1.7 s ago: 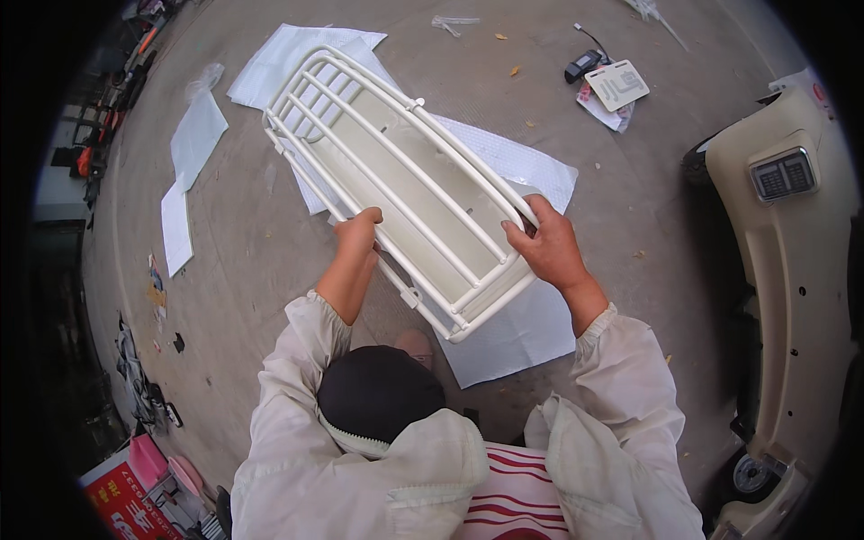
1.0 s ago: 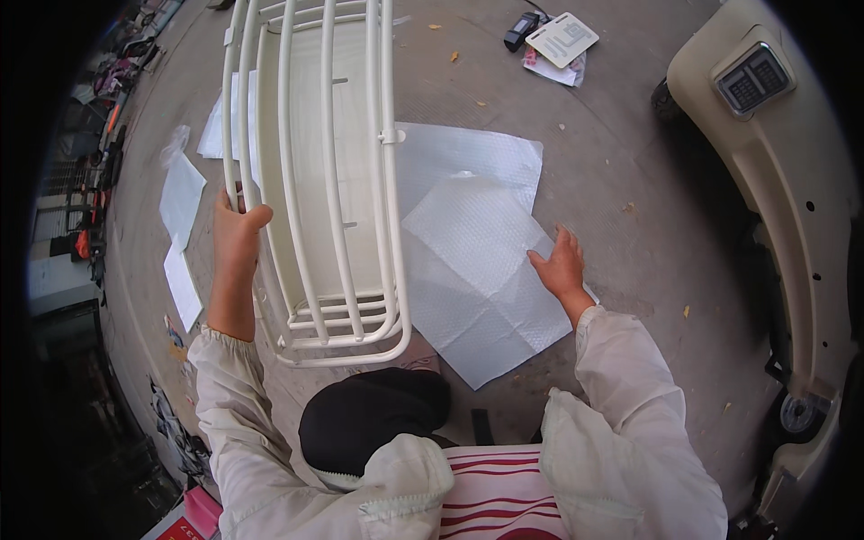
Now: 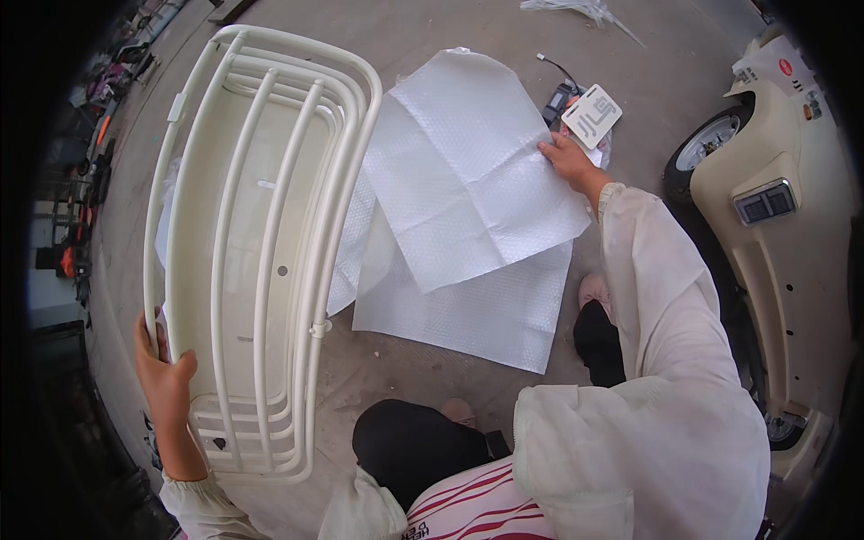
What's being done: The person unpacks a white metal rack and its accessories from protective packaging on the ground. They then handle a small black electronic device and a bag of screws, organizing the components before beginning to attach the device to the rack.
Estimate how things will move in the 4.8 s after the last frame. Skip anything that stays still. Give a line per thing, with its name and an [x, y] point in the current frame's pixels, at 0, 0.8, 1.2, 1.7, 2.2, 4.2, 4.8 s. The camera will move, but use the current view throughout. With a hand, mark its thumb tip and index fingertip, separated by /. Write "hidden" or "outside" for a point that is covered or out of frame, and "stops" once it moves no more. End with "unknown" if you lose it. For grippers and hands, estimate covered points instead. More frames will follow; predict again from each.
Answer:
white metal basket rack: [257, 250] [412, 184] [421, 178] [408, 183] [409, 173] [402, 183] [400, 179]
bubble wrap sheet: [470, 169] [476, 228] stops
left hand: [181, 354]/[152, 309] [322, 224]/[302, 185] [319, 174]/[326, 130] [325, 162]/[336, 130] [406, 232]/[388, 206] [405, 226]/[410, 225] [375, 234]/[384, 247]
right hand: [535, 145]/[531, 144] [519, 97]/[496, 103] [513, 143]/[507, 142] [518, 184]/[518, 193] [504, 189]/[496, 171] [551, 32]/[548, 34] [585, 137]/[585, 140]

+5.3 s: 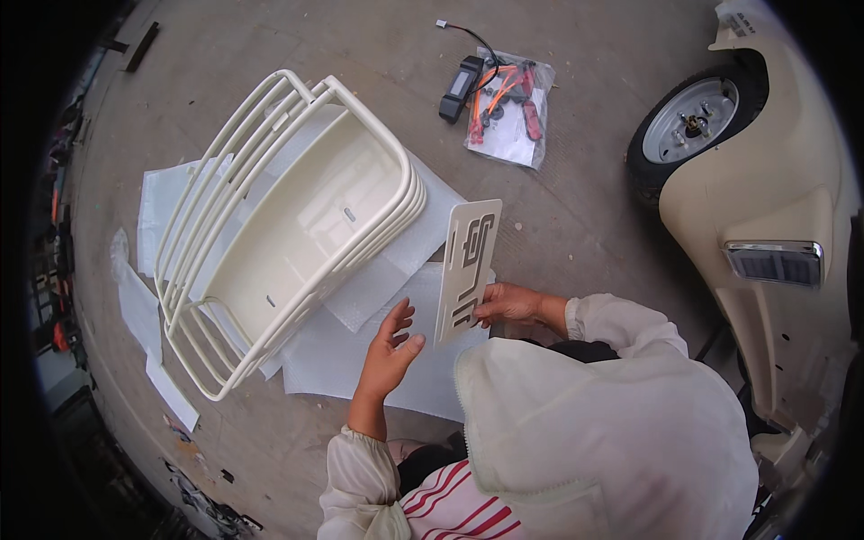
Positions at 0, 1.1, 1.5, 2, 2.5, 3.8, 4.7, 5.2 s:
cream logo plate: [468, 269] [434, 325] [435, 334] stops
black device with cable: [460, 88] [452, 109] [453, 244] [394, 336] [361, 336] [368, 334] [362, 338] [365, 321]
clear zip bag of accessories: [510, 111] [510, 111] [510, 111] [510, 111] [510, 111] [510, 111] [480, 165] [484, 187]
orange cables: [497, 89] [497, 89] [497, 89] [497, 89] [497, 89] [497, 89] [475, 143] [485, 170]
left hand: [413, 330]/[401, 304] [390, 349]/[385, 343] [373, 332]/[376, 325] [373, 335]/[401, 326] [341, 339]/[370, 334] [345, 343]/[370, 339] [340, 352]/[335, 348] [371, 333]/[367, 324]
right hand: [475, 306]/[463, 304] [469, 108]/[471, 100] [486, 234]/[488, 227] [439, 342]/[430, 334] [441, 321]/[453, 310] [444, 271]/[459, 258] [493, 199]/[492, 201] [537, 170]/[540, 175]

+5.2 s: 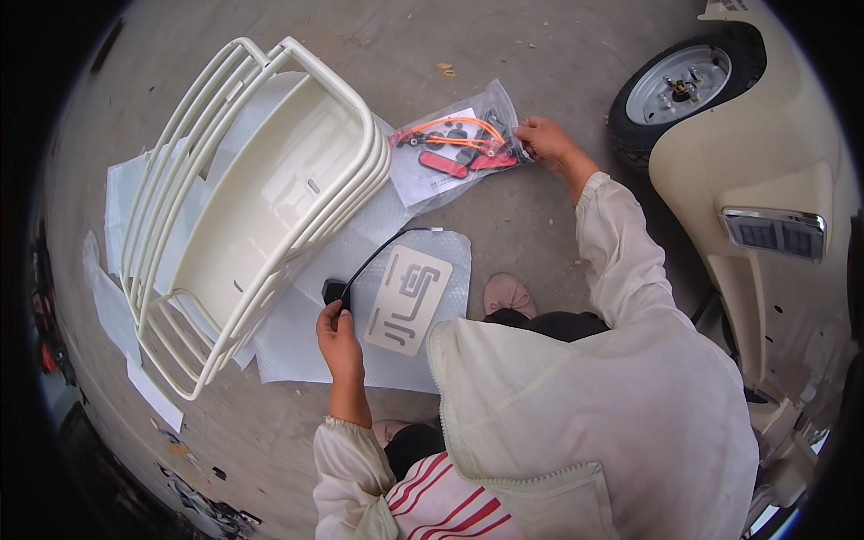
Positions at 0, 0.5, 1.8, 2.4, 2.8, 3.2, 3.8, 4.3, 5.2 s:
clear zip bag of accessories: [456, 148] [430, 173] [409, 215] [414, 218] [416, 213] [418, 211] [414, 212] [412, 211] [416, 218]
orange cables: [456, 132] [420, 167] [403, 207] [409, 212] [406, 210] [407, 210] [404, 210] [403, 209] [408, 215]
left hand: [344, 312]/[339, 303] [432, 230]/[423, 206] [388, 272]/[391, 260] [434, 276]/[421, 257] [432, 266]/[432, 258] [430, 259]/[431, 252] [432, 263]/[426, 257] [435, 269]/[429, 261] [426, 269]/[423, 270]
right hand: [513, 131]/[516, 136] [476, 152]/[457, 174] [464, 190]/[454, 233] [432, 238]/[436, 253] [431, 245]/[434, 254] [430, 247]/[441, 254] [430, 247]/[430, 256] [425, 253]/[426, 257] [435, 268]/[437, 256]

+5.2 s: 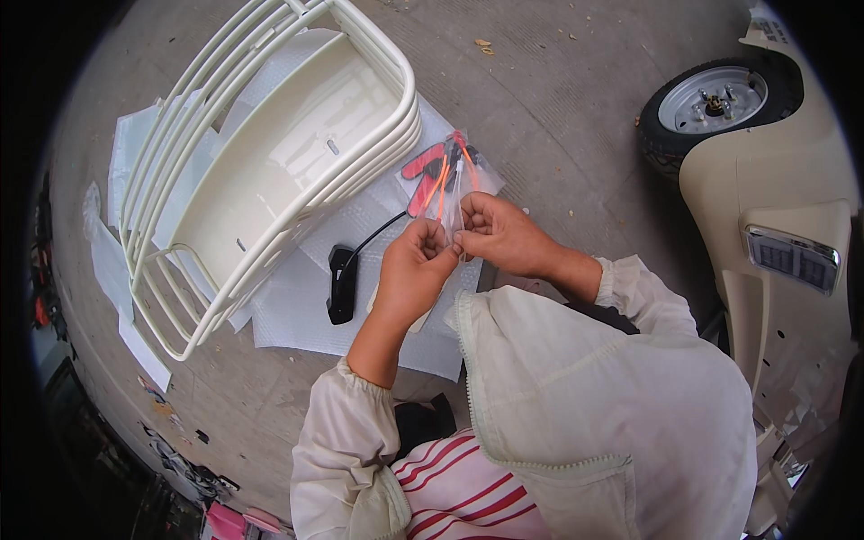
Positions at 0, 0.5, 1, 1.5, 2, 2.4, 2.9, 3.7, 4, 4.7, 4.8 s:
clear zip bag of accessories: [451, 186] [454, 214] [447, 217] [547, 117] [538, 105] [533, 108] [550, 96] [588, 85] [582, 96] [533, 195] [501, 213]
orange cables: [443, 182] [454, 203] [457, 215] [544, 128] [525, 114] [527, 116] [536, 117] [546, 116] [540, 115] [462, 162] [455, 163]
left hand: [450, 243]/[446, 244] [457, 280]/[464, 256] [447, 280]/[455, 268] [428, 252]/[431, 232] [402, 300]/[402, 285] [403, 307]/[402, 293] [404, 306]/[404, 291] [405, 306]/[405, 291] [404, 303]/[405, 288] [438, 247]/[430, 225] [446, 248]/[439, 226]
right hand: [459, 242]/[461, 231] [469, 161]/[463, 138] [458, 178]/[465, 162] [603, 91]/[614, 106] [589, 66]/[593, 72] [568, 92]/[577, 90] [590, 76]/[598, 77] [618, 61]/[619, 55] [621, 71]/[621, 67] [577, 198]/[562, 192] [545, 244]/[526, 243]

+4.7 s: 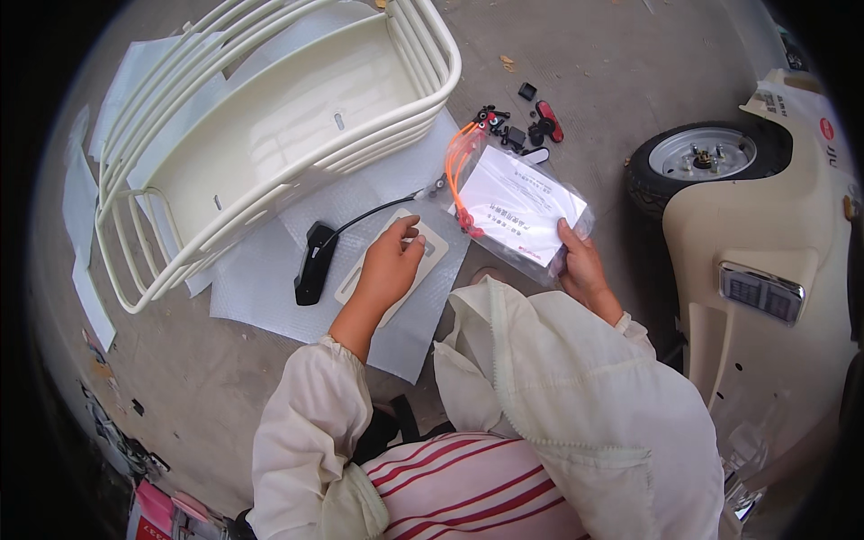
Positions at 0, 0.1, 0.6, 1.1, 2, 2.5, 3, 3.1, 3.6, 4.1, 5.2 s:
clear zip bag of accessories: [520, 209] [484, 222] [467, 228] [468, 228] [468, 247] [365, 249] [366, 262] [373, 262] [404, 315] [394, 275] [387, 279]
orange cables: [459, 165] [450, 165] [446, 165] [448, 189] [416, 210] [373, 239] [382, 275] [380, 263] [411, 318] [398, 272] [391, 274]
black plastic caps: [532, 132] [532, 132] [532, 132] [532, 132] [532, 132] [532, 132] [532, 132] [532, 132] [536, 129] [564, 142] [538, 135]
left hand: [423, 241]/[417, 219] [430, 244]/[425, 223] [425, 241]/[429, 225] [425, 202]/[428, 180] [432, 236]/[440, 227] [301, 319]/[318, 289] [336, 318]/[348, 301] [366, 315]/[383, 301] [372, 365]/[381, 362] [380, 313]/[387, 312] [374, 319]/[379, 319]
right hand: [562, 218]/[548, 211] [523, 257]/[503, 255] [481, 143]/[461, 130] [474, 152]/[467, 148] [473, 230]/[469, 218] [446, 282]/[434, 271] [427, 306]/[415, 290] [442, 272]/[426, 267] [504, 141]/[507, 122] [565, 118]/[555, 123] [534, 138]/[542, 129]

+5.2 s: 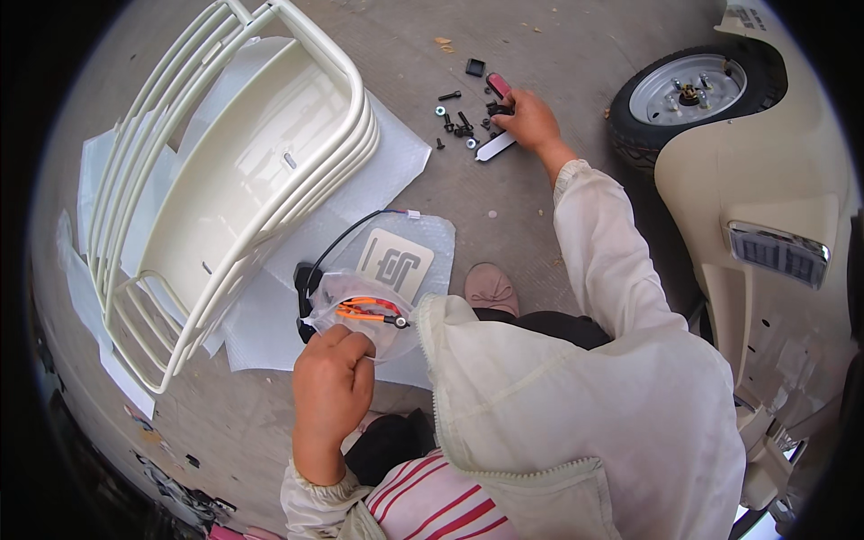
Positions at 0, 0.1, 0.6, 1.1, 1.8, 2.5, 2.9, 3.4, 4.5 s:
clear zip bag of accessories: [365, 316] [364, 316] [363, 311] [344, 289] [364, 293] [353, 292] [346, 293] [346, 296] [343, 307]
orange cables: [367, 310] [367, 310] [367, 304] [350, 299] [360, 290] [357, 283] [359, 288] [357, 294] [352, 303]
red oblong reflector: [499, 88] [499, 88] [499, 88] [499, 88] [499, 88] [496, 81] [502, 88] [511, 104] [520, 127]
white-backed oblong reflector: [495, 146] [495, 146] [495, 146] [495, 146] [491, 152] [497, 91] [496, 85] [498, 93] [496, 112]
black plastic caps: [502, 109] [520, 109] [475, 67] [374, 299] [369, 288] [349, 276] [333, 287] [321, 291] [322, 312]
left hand: [362, 358]/[366, 357] [361, 358]/[366, 356] [364, 356]/[369, 353] [366, 344]/[377, 326] [363, 359]/[370, 340] [350, 352]/[357, 339] [349, 338]/[355, 325] [340, 324]/[342, 311] [347, 349]/[351, 340]
right hand: [498, 114]/[505, 102] [505, 102]/[509, 99] [471, 72]/[480, 59] [384, 304]/[371, 296] [504, 156]/[500, 147] [507, 102]/[511, 93] [486, 96]/[493, 89] [483, 82]/[472, 90] [546, 76]/[480, 59]

